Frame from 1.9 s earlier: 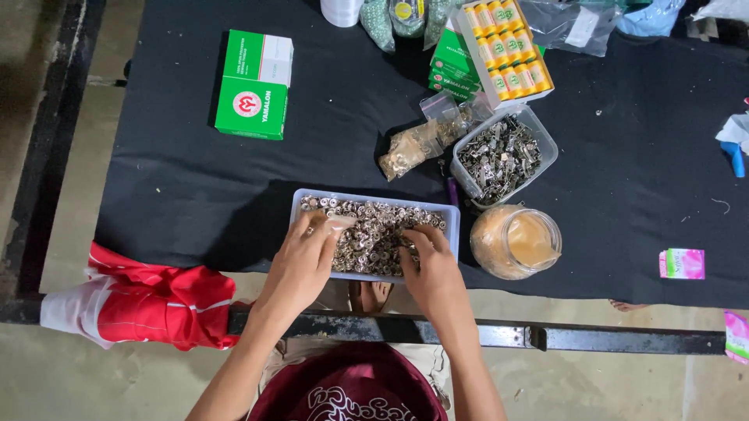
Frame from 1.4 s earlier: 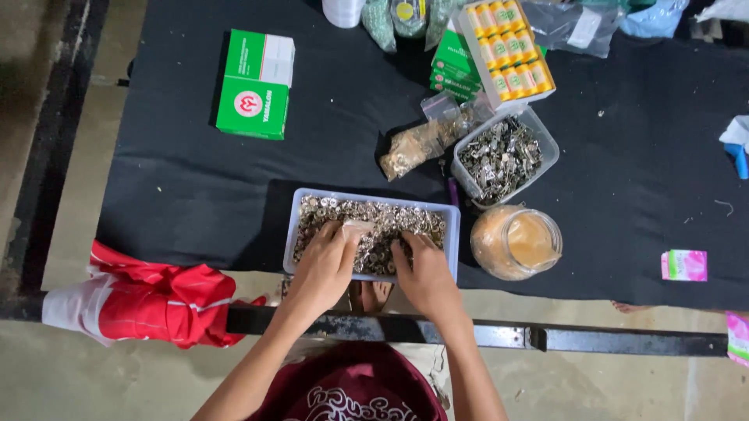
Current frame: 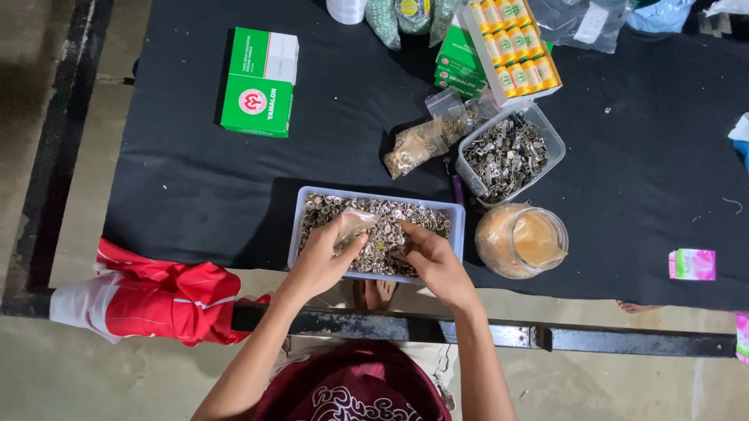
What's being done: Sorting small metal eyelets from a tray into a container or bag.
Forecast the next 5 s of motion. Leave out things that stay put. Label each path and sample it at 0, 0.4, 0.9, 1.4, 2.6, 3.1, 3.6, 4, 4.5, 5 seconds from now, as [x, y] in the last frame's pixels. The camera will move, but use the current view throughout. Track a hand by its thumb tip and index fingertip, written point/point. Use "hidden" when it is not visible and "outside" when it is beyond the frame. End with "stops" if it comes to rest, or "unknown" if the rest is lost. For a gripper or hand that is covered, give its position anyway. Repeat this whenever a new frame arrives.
small clear plastic bag: [353, 226] [368, 231] [374, 242] [363, 229] [369, 245] [367, 241] [363, 229] stops
left hand: [364, 239]/[364, 227] [364, 235]/[376, 229] [387, 249]/[388, 240] [376, 241]/[381, 228] [385, 258]/[399, 249] [380, 251]/[386, 248] [381, 247]/[388, 242] [377, 249]/[387, 238] [378, 247]/[386, 237] [382, 245]/[385, 241]
right hand: [413, 257]/[396, 230] [406, 251]/[398, 225] [401, 245]/[389, 226] [410, 239]/[398, 223] [387, 249]/[394, 239] [387, 250]/[394, 237] [392, 246]/[392, 234] [385, 251]/[391, 241] [391, 251]/[391, 249] [405, 242]/[402, 240]

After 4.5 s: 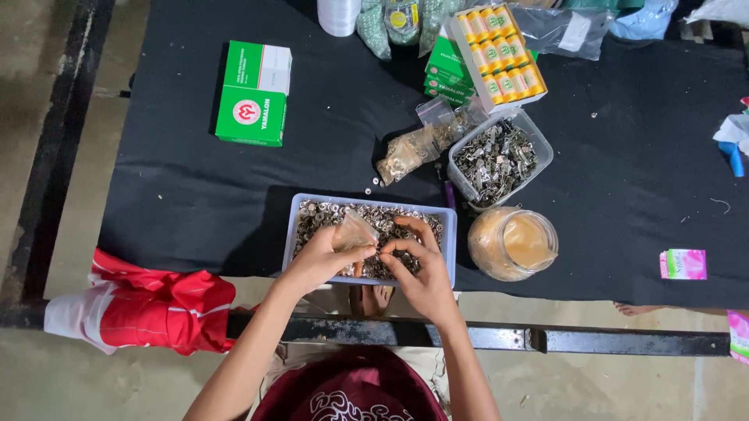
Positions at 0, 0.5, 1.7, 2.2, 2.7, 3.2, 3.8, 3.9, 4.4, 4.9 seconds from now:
small clear plastic bag: [353, 233] [352, 228] [360, 234] [364, 247] [359, 248] [358, 244] [335, 234] [337, 244] [369, 242] [362, 254]
small silver metal eyelet: [379, 253] [387, 247] [388, 245] [397, 243] [386, 246] hidden hidden hidden hidden hidden
left hand: [370, 251]/[378, 241] [373, 249]/[377, 245] [365, 243]/[379, 234] [374, 262]/[379, 237] [378, 265]/[386, 230] [375, 257]/[378, 229] [358, 236]/[348, 208] [356, 248]/[357, 233] [370, 254]/[375, 255] [374, 256]/[379, 251]
right hand: [383, 254]/[383, 253] [396, 246]/[393, 244] [392, 245]/[389, 245] [404, 245]/[400, 245] [390, 249]/[389, 246] [395, 245]/[387, 240] [400, 258]/[400, 240] [402, 264]/[403, 246] [405, 260]/[405, 251] [411, 254]/[413, 235]

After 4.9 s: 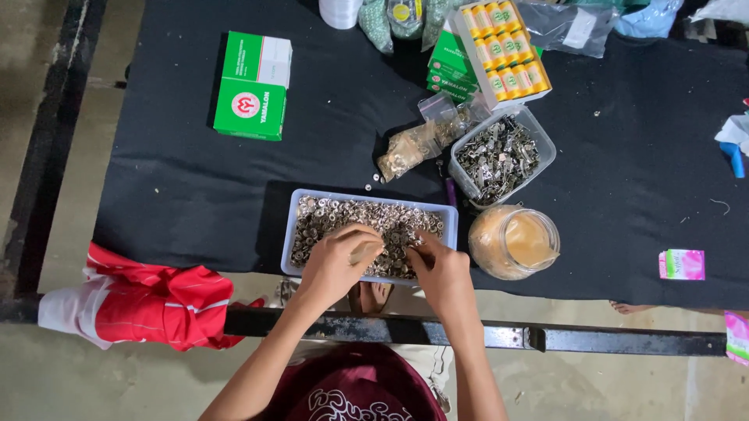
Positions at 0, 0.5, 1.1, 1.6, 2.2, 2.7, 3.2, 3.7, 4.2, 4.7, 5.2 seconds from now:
small clear plastic bag: [363, 249] [358, 247] [356, 244] [357, 247] [358, 245] [357, 247] [359, 251] [364, 250] [365, 252] [363, 250] [350, 237]
left hand: [375, 252]/[381, 247] [377, 255]/[380, 240] [371, 250]/[378, 237] [371, 252]/[381, 237] [374, 253]/[381, 240] [373, 251]/[380, 240] [372, 253]/[382, 245] [382, 254]/[386, 239] [381, 261]/[384, 235] [388, 269]/[387, 233] [360, 233]/[373, 221]
right hand: [413, 250]/[415, 231] [403, 264]/[401, 254] [398, 250]/[400, 243] [386, 250]/[390, 242] [392, 248]/[383, 237] [391, 248]/[388, 237] [391, 255]/[388, 246] [404, 245]/[401, 239] [393, 249]/[394, 241] [387, 253]/[377, 244] [416, 250]/[408, 242]

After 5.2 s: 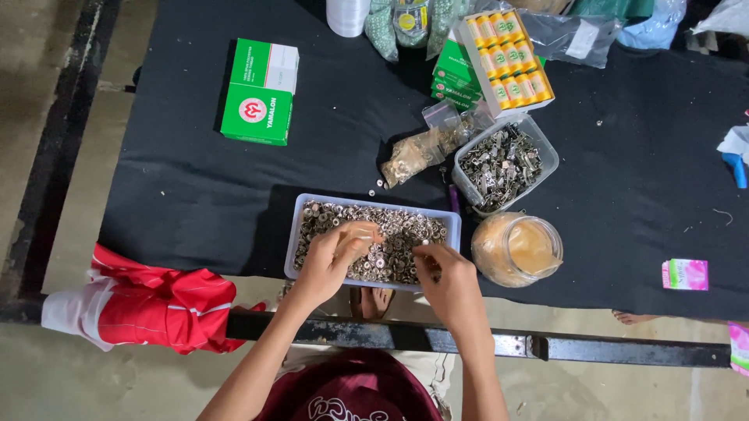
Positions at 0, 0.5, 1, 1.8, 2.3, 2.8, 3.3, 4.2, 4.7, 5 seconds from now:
small clear plastic bag: [355, 242] [366, 252] [349, 241] [370, 258] [373, 259] [340, 228] [353, 237] [350, 230] [354, 248] [357, 243]
left hand: [365, 238]/[378, 227] [383, 260]/[388, 237] [365, 236]/[373, 218] [389, 274]/[393, 238] [392, 279]/[394, 238] [350, 227]/[349, 222] [367, 231]/[359, 228] [382, 246]/[361, 225] [365, 247]/[369, 239] [373, 246]/[379, 238]
right hand: [420, 257]/[412, 248] [402, 268]/[397, 260] [396, 265]/[390, 257] [408, 258]/[406, 246] [401, 261]/[399, 251] [426, 251]/[424, 231] [407, 251]/[405, 238] [402, 256]/[403, 236] [405, 255]/[408, 236] [399, 255]/[408, 235]

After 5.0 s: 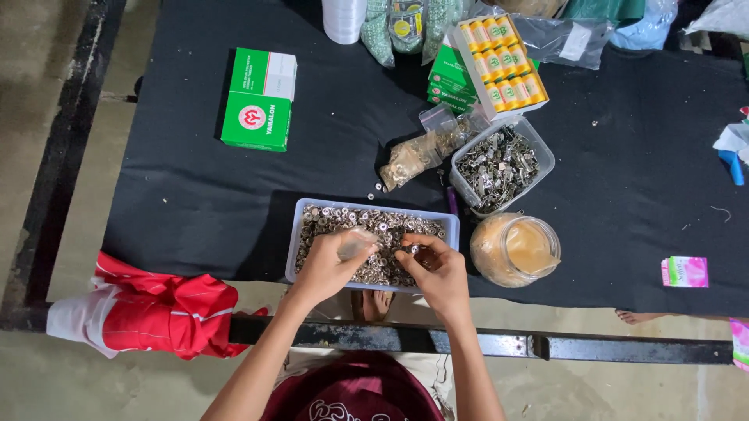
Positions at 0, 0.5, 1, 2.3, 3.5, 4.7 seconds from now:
small clear plastic bag: [356, 244] [363, 250] [378, 257] [345, 236] [330, 233] [349, 241]
left hand: [372, 248]/[378, 239] [377, 253]/[385, 234] [390, 266]/[394, 247] [363, 223]/[358, 229] [342, 225]/[347, 207] [371, 245]/[366, 229]
right hand: [397, 256]/[407, 236] [408, 253]/[404, 235] [412, 257]/[416, 242] [358, 258]/[397, 230] [352, 254]/[348, 249] [416, 243]/[407, 230]

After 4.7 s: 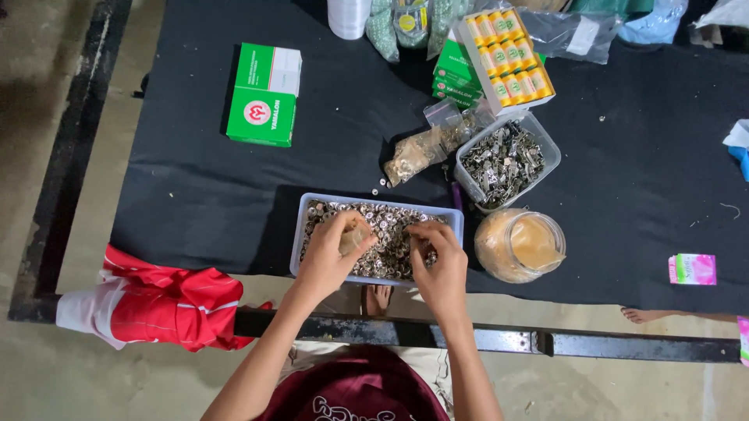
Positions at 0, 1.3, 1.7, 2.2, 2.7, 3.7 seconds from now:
small clear plastic bag: [352, 237] [358, 247] [339, 226] [352, 239] [396, 230] [356, 206]
left hand: [374, 241]/[369, 225] [378, 249]/[369, 245] [351, 237]/[341, 212] [371, 241]/[365, 222] [417, 249]/[413, 223] [373, 212]/[375, 202]
right hand: [419, 239]/[410, 226] [409, 252]/[402, 243] [435, 267]/[423, 254] [405, 279]/[402, 263] [406, 265]/[416, 261] [373, 272]/[362, 252]

